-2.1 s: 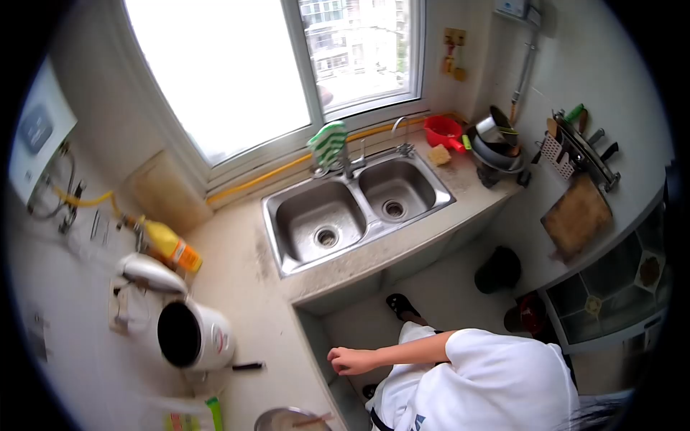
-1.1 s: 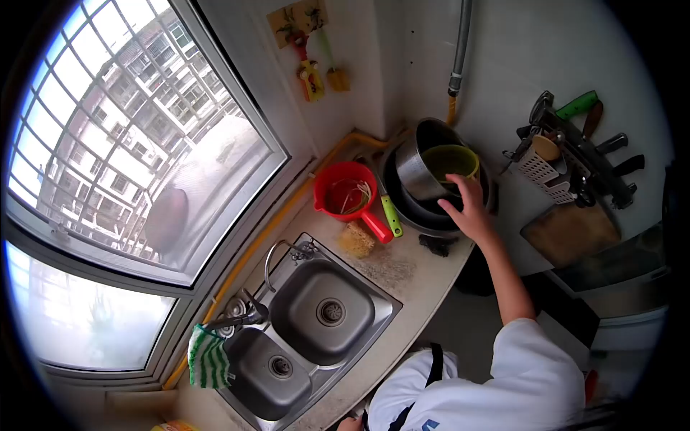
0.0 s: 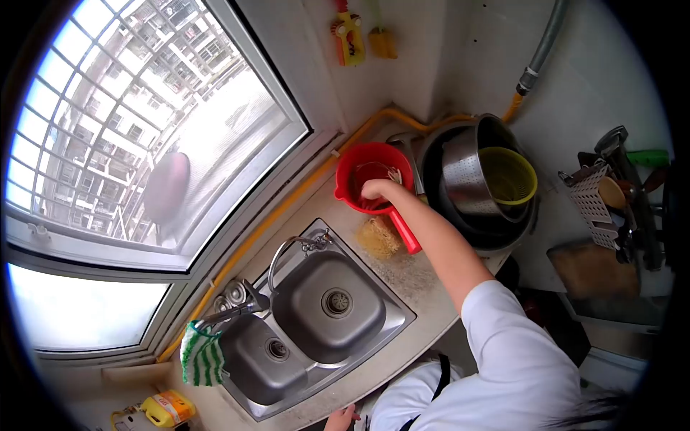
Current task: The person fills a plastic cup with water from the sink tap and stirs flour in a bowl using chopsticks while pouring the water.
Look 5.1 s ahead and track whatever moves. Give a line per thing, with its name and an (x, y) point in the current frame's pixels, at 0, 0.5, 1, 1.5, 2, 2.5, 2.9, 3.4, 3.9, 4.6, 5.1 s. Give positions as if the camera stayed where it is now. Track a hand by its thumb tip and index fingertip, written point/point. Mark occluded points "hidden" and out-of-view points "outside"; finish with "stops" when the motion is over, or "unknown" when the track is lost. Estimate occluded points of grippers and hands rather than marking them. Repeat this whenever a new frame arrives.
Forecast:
clear plastic cup: hidden hidden hidden hidden hidden hidden hidden (491, 202) (580, 205) (308, 357) (237, 374)
steel pot: (481, 169) (481, 169) (481, 169) (487, 169) (494, 138) (342, 282) (332, 296) (361, 266) (485, 178) (482, 174) (482, 174)
yellow-green plastic colander: (507, 177) (507, 177) (507, 177) (507, 174) (523, 131) (364, 302) (340, 319) (388, 305) (516, 198) (488, 258) hidden
left hand: (354, 405)/(353, 407) (358, 409)/(361, 418) (359, 398)/(359, 408) (357, 398)/(355, 404) (354, 395)/(358, 390) (339, 330)/(355, 324) (338, 352)/(335, 337) (353, 325)/(366, 314) (474, 202)/(458, 196) (330, 390)/(292, 346) (249, 380)/(230, 364)
right hand: (360, 200)/(357, 206) (356, 172)/(350, 173) (375, 171)/(379, 148) (491, 207)/(497, 193) (518, 198)/(522, 182) (381, 347)/(370, 345) (491, 217)/(492, 210) (504, 192)/(499, 193) (570, 238)/(578, 239) (336, 381)/(329, 378) (262, 317)/(249, 306)

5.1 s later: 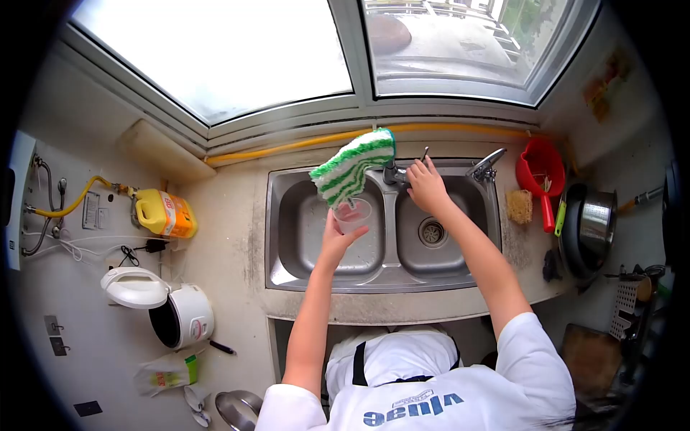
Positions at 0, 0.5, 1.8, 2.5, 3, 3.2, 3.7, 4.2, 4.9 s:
clear plastic cup: (351, 217) (313, 207) (322, 226) (250, 404) outside outside outside outside outside
left hand: (368, 229)/(346, 203) (332, 222)/(311, 194) (336, 244)/(312, 215) (264, 402)/(238, 408) outside outside outside outside outside
right hand: (409, 187)/(408, 169) (405, 188)/(407, 170) (421, 184)/(424, 177) (307, 365)/(299, 359) outside (241, 430)/(242, 428) (229, 418)/(233, 416) (224, 411)/(229, 410) (230, 413)/(233, 413)

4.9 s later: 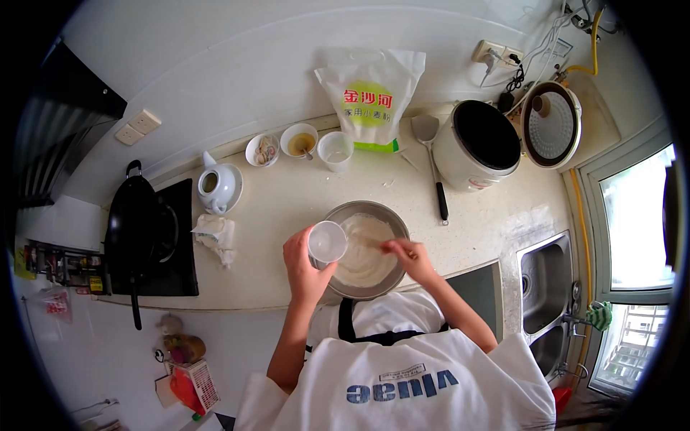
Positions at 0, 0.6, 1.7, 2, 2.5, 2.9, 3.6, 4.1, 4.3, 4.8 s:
clear plastic cup: (326, 244) (319, 245) (320, 248) (313, 254) (313, 262) (313, 262) (313, 263) (314, 256) stops
pair of wooden chopsticks: (386, 247) (378, 264) (392, 245) (385, 250) (388, 264) (380, 271) (378, 266) (384, 238) (380, 255) (379, 258)
left hand: (332, 257)/(312, 228) (327, 261)/(304, 231) (325, 262)/(309, 235) (321, 267)/(300, 242) (323, 273)/(298, 250) (324, 274)/(300, 251) (321, 274)/(299, 251) (320, 268)/(300, 244) stops
right hand: (392, 248)/(385, 248) (401, 248)/(392, 258) (406, 249)/(399, 250) (399, 251)/(393, 248) (405, 255)/(399, 255) (398, 264)/(392, 266) (399, 258)/(393, 260) (401, 243)/(394, 244) (395, 249)/(390, 251) (395, 250)/(390, 252)

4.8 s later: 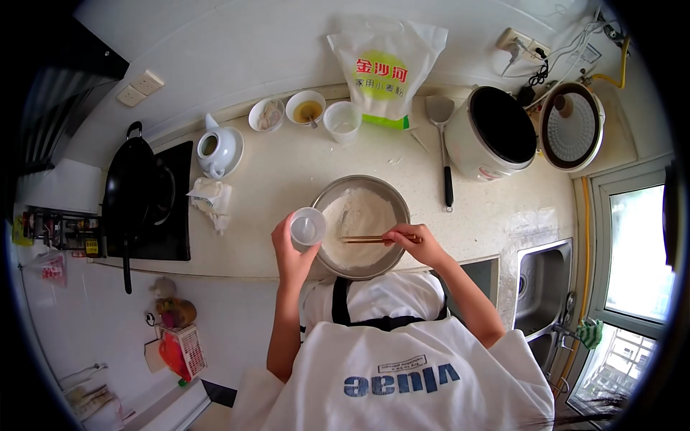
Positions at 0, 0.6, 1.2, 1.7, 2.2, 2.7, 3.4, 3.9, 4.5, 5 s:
clear plastic cup: (306, 227) (302, 232) (305, 235) (320, 236) (327, 234) (318, 234) (315, 234) (312, 236) (312, 238) (339, 237)
pair of wooden chopsticks: (375, 239) (375, 225) (376, 242) (387, 252) (408, 229) (396, 236) (410, 227) (387, 230) (375, 252) (412, 222)
left hand: (317, 241)/(292, 214) (314, 246)/(288, 219) (315, 248)/(291, 221) (324, 250)/(309, 221) (332, 250)/(315, 219) (326, 250)/(305, 220) (323, 249)/(303, 221) (320, 250)/(299, 221) (320, 253)/(300, 224) (336, 251)/(330, 220)
right hand: (393, 231)/(388, 233) (389, 228)/(385, 228) (400, 237)/(392, 240) (409, 247)/(403, 248) (422, 239)/(415, 238) (413, 237)/(406, 238) (418, 241)/(417, 239) (399, 241)/(396, 236) (389, 257)/(386, 253) (424, 237)/(423, 231)

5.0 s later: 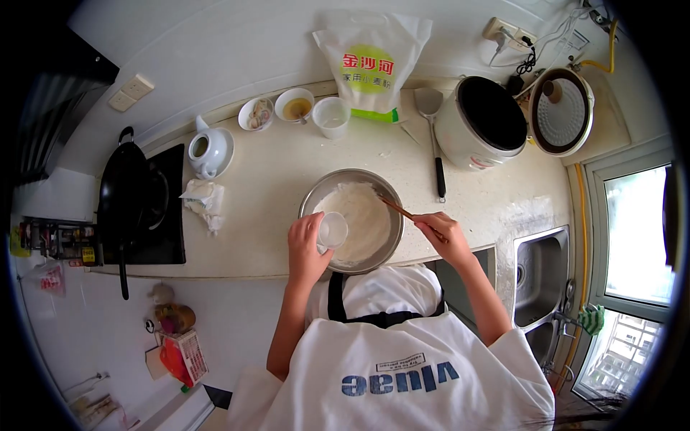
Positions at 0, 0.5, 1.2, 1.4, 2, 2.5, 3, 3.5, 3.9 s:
clear plastic cup: (331, 231) (317, 226) (311, 226) (310, 226) (310, 223) (306, 222) (295, 219) (297, 216) (300, 221)
pair of wooden chopsticks: (404, 212) (396, 240) (386, 204) (381, 239) (370, 247) (377, 207) (365, 208) (372, 205) (374, 252)
left hand: (329, 245)/(322, 214) (323, 242)/(305, 212) (317, 242)/(297, 213) (317, 241)/(296, 213) (318, 239)/(297, 209) (315, 237)/(292, 208) (306, 232)/(280, 207) (307, 230)/(282, 205) (310, 234)/(286, 208)
right hand: (417, 226)/(415, 221) (409, 243)/(407, 242) (399, 224)/(397, 216) (396, 254)/(394, 248) (388, 264)/(385, 255) (390, 231)/(389, 222) (379, 231)/(377, 223) (384, 233)/(390, 229) (379, 258)/(382, 256)

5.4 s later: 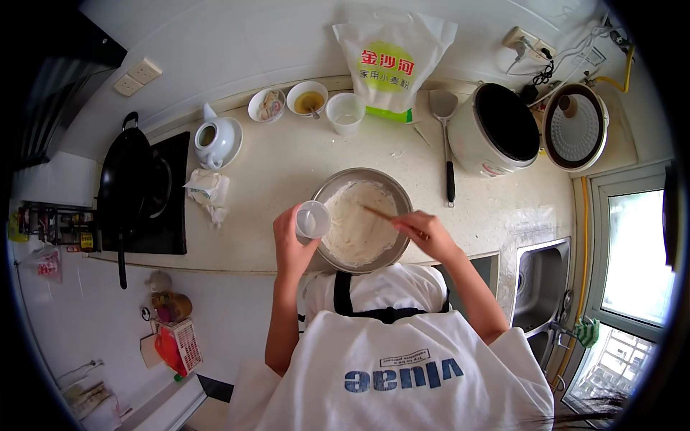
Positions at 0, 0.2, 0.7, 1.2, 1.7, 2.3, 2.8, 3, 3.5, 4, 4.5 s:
pair of wooden chopsticks: (387, 217) (384, 212) (383, 234) (372, 256) (374, 259) (368, 239) (369, 212) (365, 242) (378, 219) (391, 254) (384, 248)
left hand: (316, 236)/(300, 205) (317, 235)/(301, 204) (319, 235)/(307, 205) (315, 236)/(299, 205) (315, 236)/(299, 205) (316, 236)/(299, 205) (316, 236)/(300, 204) (317, 235)/(300, 204) (317, 235)/(302, 204) (326, 236)/(318, 204) (323, 236)/(307, 204)
right hand: (398, 229)/(396, 224) (398, 230)/(397, 225) (395, 251)/(395, 245) (389, 265)/(386, 258) (383, 267)/(384, 262) (380, 259)/(378, 253) (377, 235)/(381, 232) (375, 262)/(376, 254) (385, 243)/(385, 237) (399, 272)/(402, 268) (397, 261)/(397, 257)

